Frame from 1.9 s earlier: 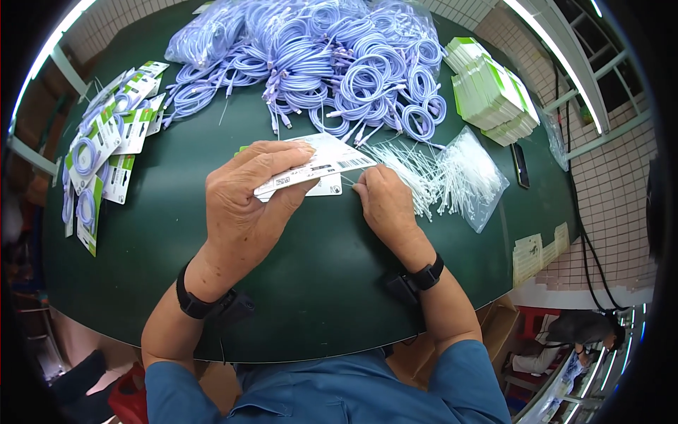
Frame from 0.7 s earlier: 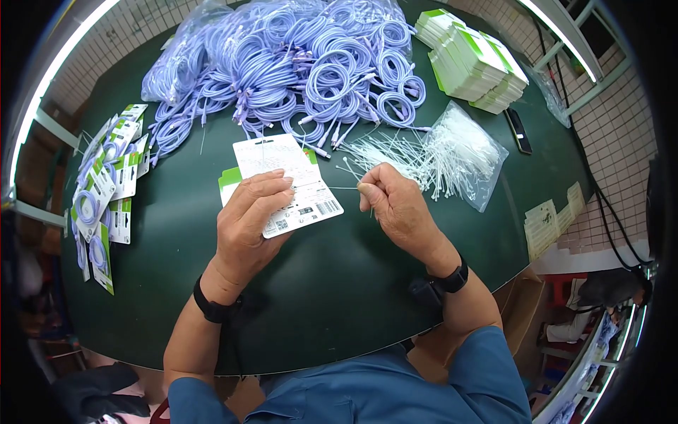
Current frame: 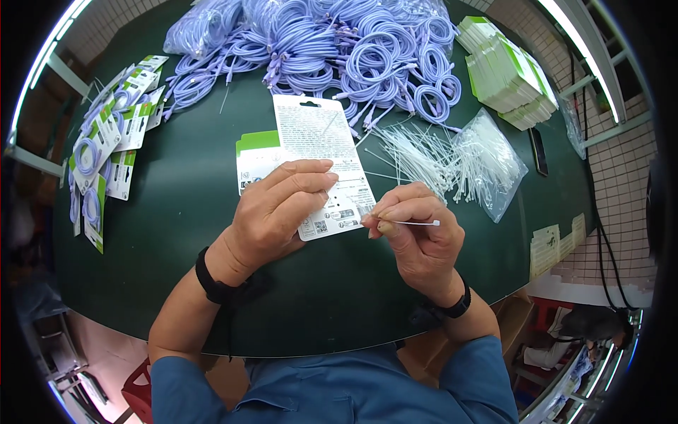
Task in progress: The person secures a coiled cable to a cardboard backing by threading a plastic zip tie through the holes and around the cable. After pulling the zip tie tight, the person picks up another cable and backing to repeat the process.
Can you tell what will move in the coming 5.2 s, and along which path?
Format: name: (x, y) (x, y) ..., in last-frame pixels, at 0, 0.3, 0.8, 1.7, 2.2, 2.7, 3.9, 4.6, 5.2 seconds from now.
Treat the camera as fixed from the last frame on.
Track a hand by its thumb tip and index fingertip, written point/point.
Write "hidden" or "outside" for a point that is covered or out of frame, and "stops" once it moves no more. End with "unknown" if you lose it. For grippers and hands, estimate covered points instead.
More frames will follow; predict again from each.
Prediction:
green and white backing card: (323, 167) (322, 168) (323, 169) (343, 216) (398, 266) (347, 220) (349, 218) (352, 222) (354, 226)
white plastic zip tie: (394, 222) (387, 221) (386, 217) (389, 241) (407, 231) (353, 219) (354, 221) (358, 223) (373, 203)
left hand: (334, 209)/(316, 201) (333, 210)/(316, 202) (329, 211)/(321, 201) (349, 253)/(350, 242) (388, 269)/(383, 260) (327, 176)/(339, 177) (341, 202)/(340, 173) (344, 203)/(344, 176) (352, 206)/(351, 185)
right hand: (376, 222)/(383, 215) (374, 224)/(376, 217) (374, 222)/(374, 214) (376, 240)/(375, 233) (396, 253)/(404, 248) (371, 223)/(358, 223) (350, 251)/(362, 255) (360, 238)/(381, 240) (373, 200)/(376, 192)

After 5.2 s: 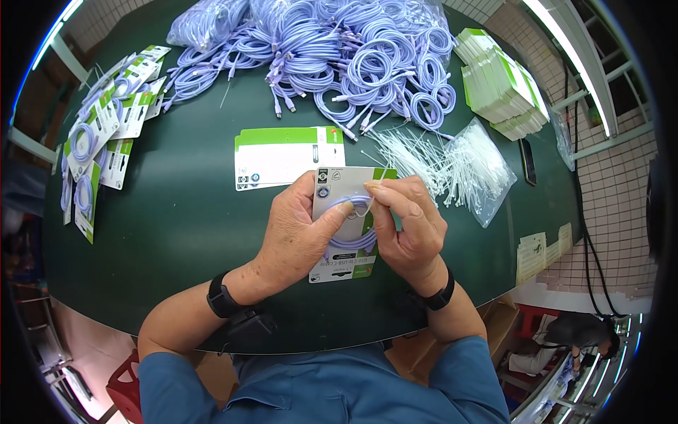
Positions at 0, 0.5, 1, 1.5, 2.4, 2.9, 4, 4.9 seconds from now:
green and white backing card: (350, 224) (352, 224) (351, 225) (355, 227) (361, 228) (364, 241) (324, 209) (345, 206)
coiled lavender cable: (352, 223) (353, 223) (352, 225) (351, 227) (364, 234) (371, 245) (332, 206) (352, 201)
white plastic zip tie: (370, 201) (364, 217) (362, 220) (362, 212) (367, 222) (372, 237) (330, 182) (347, 177)
left hand: (349, 204)/(348, 184) (351, 209)/(349, 191) (352, 210)/(349, 190) (354, 215)/(351, 194) (357, 219)/(355, 193) (358, 235)/(359, 207) (325, 175)/(318, 154) (335, 192)/(327, 161)
right hand: (370, 198)/(374, 190) (367, 221)/(367, 219) (367, 211)/(368, 212) (370, 209)/(364, 208) (404, 186)/(407, 174) (375, 207)/(373, 208) (358, 198)/(347, 186) (365, 189)/(377, 179)

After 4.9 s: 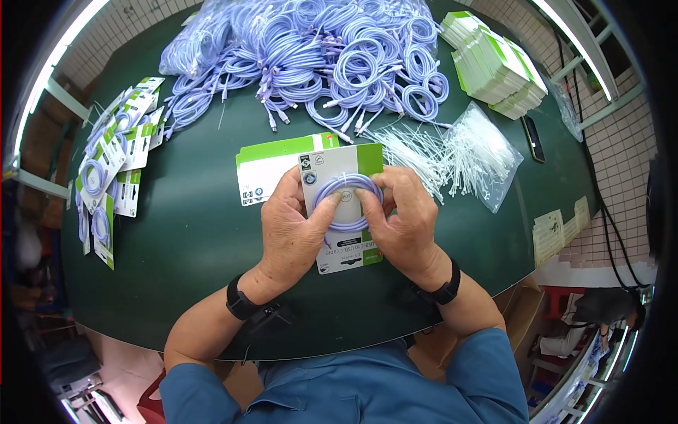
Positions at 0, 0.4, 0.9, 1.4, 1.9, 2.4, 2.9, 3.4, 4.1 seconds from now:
green and white backing card: (344, 209) (344, 208) (346, 205) (351, 205) (342, 203) (99, 132) stops
coiled lavender cable: (346, 204) (347, 205) (341, 200) (351, 208) (339, 202) (90, 136) stops
coiled lavender cable: hidden hidden hidden hidden hidden hidden hidden (193, 100) (262, 113)
left hand: (333, 196)/(323, 167) (332, 197)/(321, 163) (334, 187)/(314, 159) (351, 190)/(336, 155) (319, 235)/(325, 234) (121, 144)/(125, 137) (210, 137)/(204, 127) (221, 115)/(207, 98) (207, 94)/(198, 89)
right hand: (363, 190)/(373, 179) (365, 192)/(373, 184) (371, 197)/(370, 192) (392, 169)/(375, 171) (400, 166)/(380, 165) (364, 194)/(355, 196) (355, 207)/(349, 208) (347, 212)/(340, 213) (351, 213)/(345, 211)

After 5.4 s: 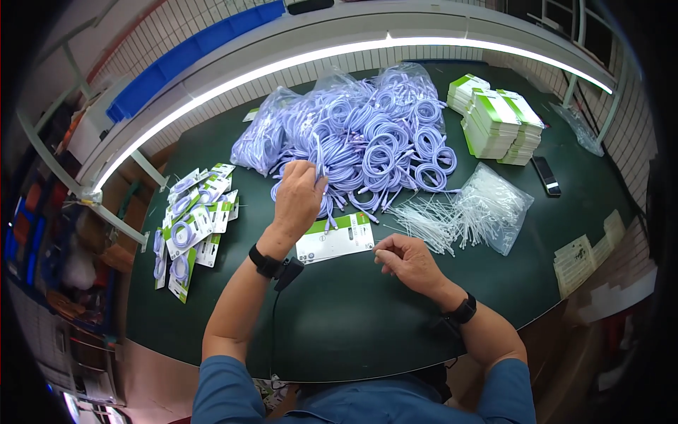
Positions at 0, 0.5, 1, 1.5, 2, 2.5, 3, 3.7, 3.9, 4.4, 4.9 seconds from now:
coiled lavender cable: (309, 176) (394, 237) (380, 254) (371, 255) (397, 225) (349, 212) (361, 237) (364, 253) (366, 259) (366, 280) (365, 294)
left hand: (322, 179)/(313, 175) (379, 262)/(385, 251) (376, 265)/(363, 264) (359, 260)/(362, 254) (407, 277)/(399, 235) (335, 202)/(350, 200) (354, 225)/(359, 217) (364, 243)/(367, 227) (366, 245)/(371, 238) (369, 270)/(378, 265) (367, 294)/(383, 267)
right hand: (377, 254)/(373, 254) (395, 237)/(389, 231) (391, 250)/(381, 230) (390, 250)/(373, 234) (391, 243)/(396, 221) (382, 252)/(384, 222) (367, 234)/(367, 221) (372, 240)/(365, 248) (371, 246)/(368, 265) (371, 279)/(384, 290) (372, 295)/(385, 296)

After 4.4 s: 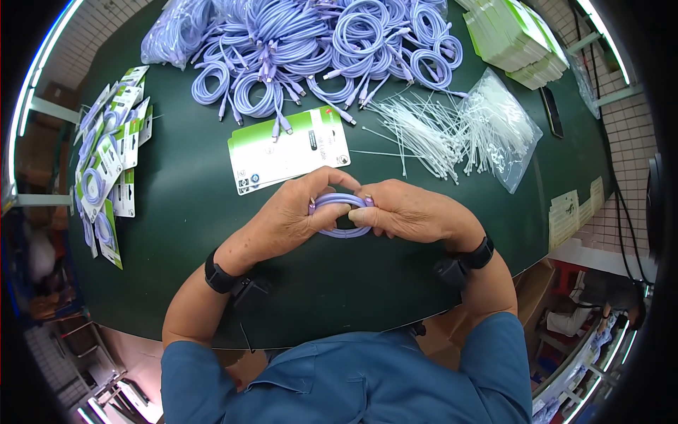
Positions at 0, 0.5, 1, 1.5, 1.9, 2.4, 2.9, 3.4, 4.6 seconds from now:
coiled lavender cable: (341, 215) (338, 230) (355, 162) (345, 165) (351, 181) (347, 181) (342, 174) (337, 161) (354, 172)
left hand: (347, 202)/(357, 192) (342, 233)/(362, 190) (373, 229)/(388, 162) (369, 216)/(380, 177) (358, 227)/(363, 223) (358, 220)/(353, 224) (351, 218)/(352, 214) (337, 204)/(344, 201) (344, 214)/(358, 207)
right hand: (351, 217)/(365, 226) (349, 233)/(364, 230) (372, 163)/(371, 188) (359, 164)/(352, 147) (356, 171)/(352, 131) (358, 161)/(348, 134) (368, 179)/(370, 139) (367, 193)/(360, 183) (375, 215)/(376, 198)

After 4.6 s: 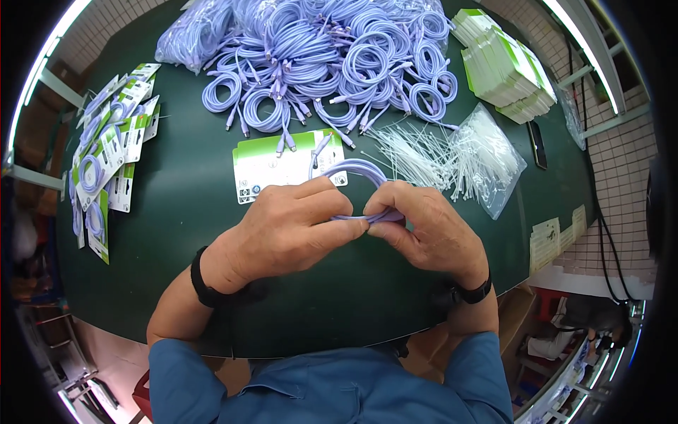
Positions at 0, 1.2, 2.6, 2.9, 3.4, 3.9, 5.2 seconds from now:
coiled lavender cable: (355, 191) (346, 196) (367, 168) (370, 166) (367, 165) (375, 158) (342, 200)
green and white backing card: (290, 166) (290, 166) (283, 164) (288, 170) (285, 165) (283, 127) (314, 229)
left hand: (341, 229)/(357, 222) (335, 232)/(345, 225) (293, 189)/(296, 141) (303, 198)/(305, 144) (295, 193)/(317, 155) (260, 141)/(281, 124) (310, 240)/(326, 228)
right hand: (371, 231)/(373, 216) (360, 232)/(360, 223) (372, 202)/(374, 191) (374, 199)/(377, 187) (371, 198)/(374, 186) (379, 194)/(380, 181) (347, 236)/(347, 228)

